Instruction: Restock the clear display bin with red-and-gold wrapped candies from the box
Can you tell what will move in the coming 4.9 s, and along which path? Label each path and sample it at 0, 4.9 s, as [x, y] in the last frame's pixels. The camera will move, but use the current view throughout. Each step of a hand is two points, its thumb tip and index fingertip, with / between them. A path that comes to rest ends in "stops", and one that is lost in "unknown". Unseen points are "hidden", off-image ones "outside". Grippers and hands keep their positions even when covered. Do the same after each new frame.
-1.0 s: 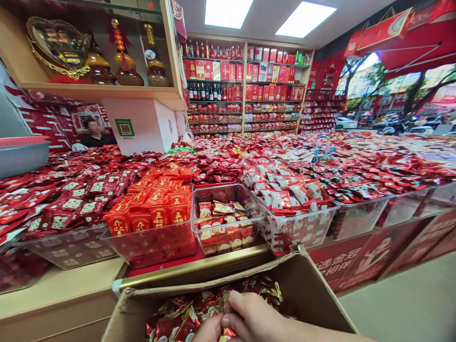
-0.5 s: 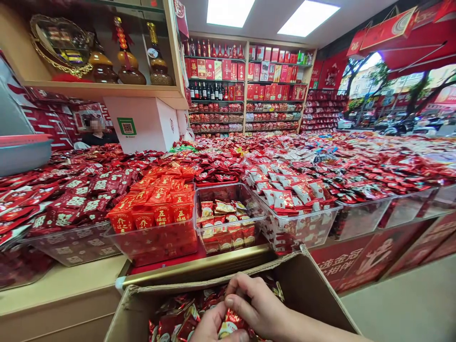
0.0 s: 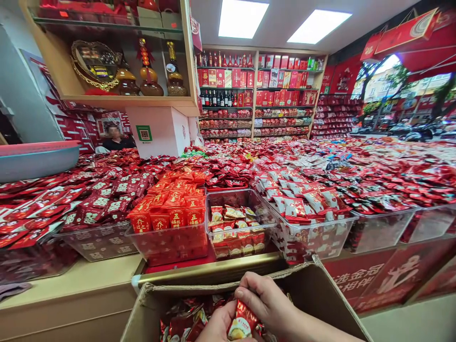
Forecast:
right hand: [237, 291]/[244, 302] [252, 336]/[252, 335]

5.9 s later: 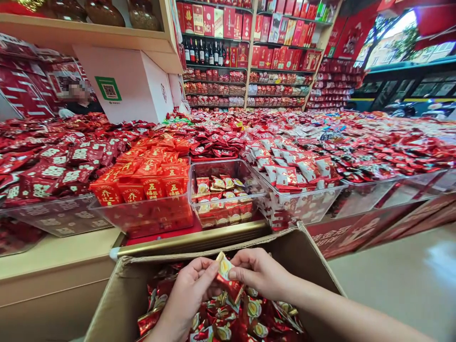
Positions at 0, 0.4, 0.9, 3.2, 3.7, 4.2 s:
left hand: [223, 268]/[222, 272] [231, 283]/[231, 267] [223, 280]/[229, 255] unknown
right hand: [228, 279]/[230, 281] [231, 284]/[229, 279] [236, 261]/[236, 264] [201, 184]/[202, 187] [231, 323]/[247, 322] [231, 280]/[226, 283]

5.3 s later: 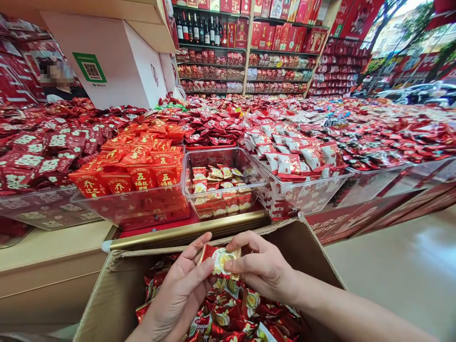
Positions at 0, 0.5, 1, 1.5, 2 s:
left hand: [214, 257]/[210, 236] [201, 249]/[204, 234] [202, 252]/[204, 243] [205, 258]/[207, 247] [205, 258]/[208, 248]

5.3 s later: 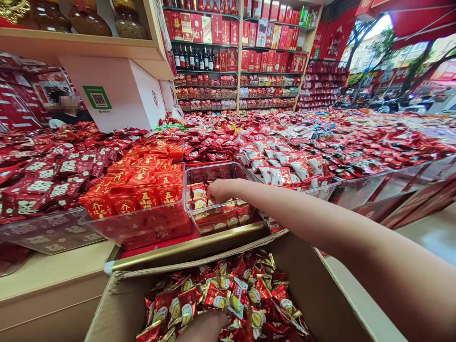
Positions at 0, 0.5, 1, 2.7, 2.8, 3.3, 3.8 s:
red-and-gold wrapped candy: hidden hidden hidden [232, 209] [222, 185] hidden hidden
right hand: [219, 202]/[216, 203] [219, 202]/[218, 202] [236, 310]/[234, 285] [237, 215]/[224, 205] [226, 191]/[221, 188] [227, 199]/[224, 196] [233, 198]/[231, 197]

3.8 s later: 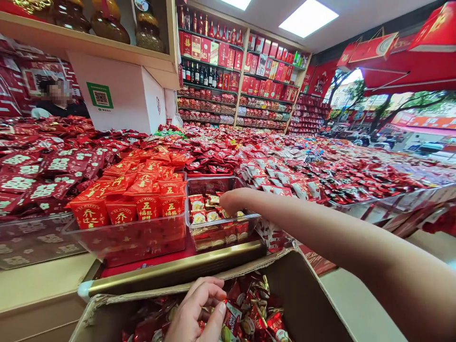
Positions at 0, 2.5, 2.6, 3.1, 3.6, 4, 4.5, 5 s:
red-and-white candy packet: [230, 323] [226, 320] [226, 325] [235, 324] [240, 310] [240, 303] [236, 307] [235, 299]
left hand: [224, 301]/[227, 303] [211, 336]/[219, 312] [224, 333]/[229, 300] [241, 335]/[246, 301] [248, 320]/[251, 294] [241, 304]/[242, 281] [239, 303]/[232, 285] unknown
right hand: [235, 213]/[232, 212] [237, 318]/[225, 307] [234, 317]/[226, 310] [237, 300]/[236, 302] [245, 321]/[236, 306] [241, 311]/[237, 299] [244, 331]/[239, 304] [246, 326]/[236, 278]

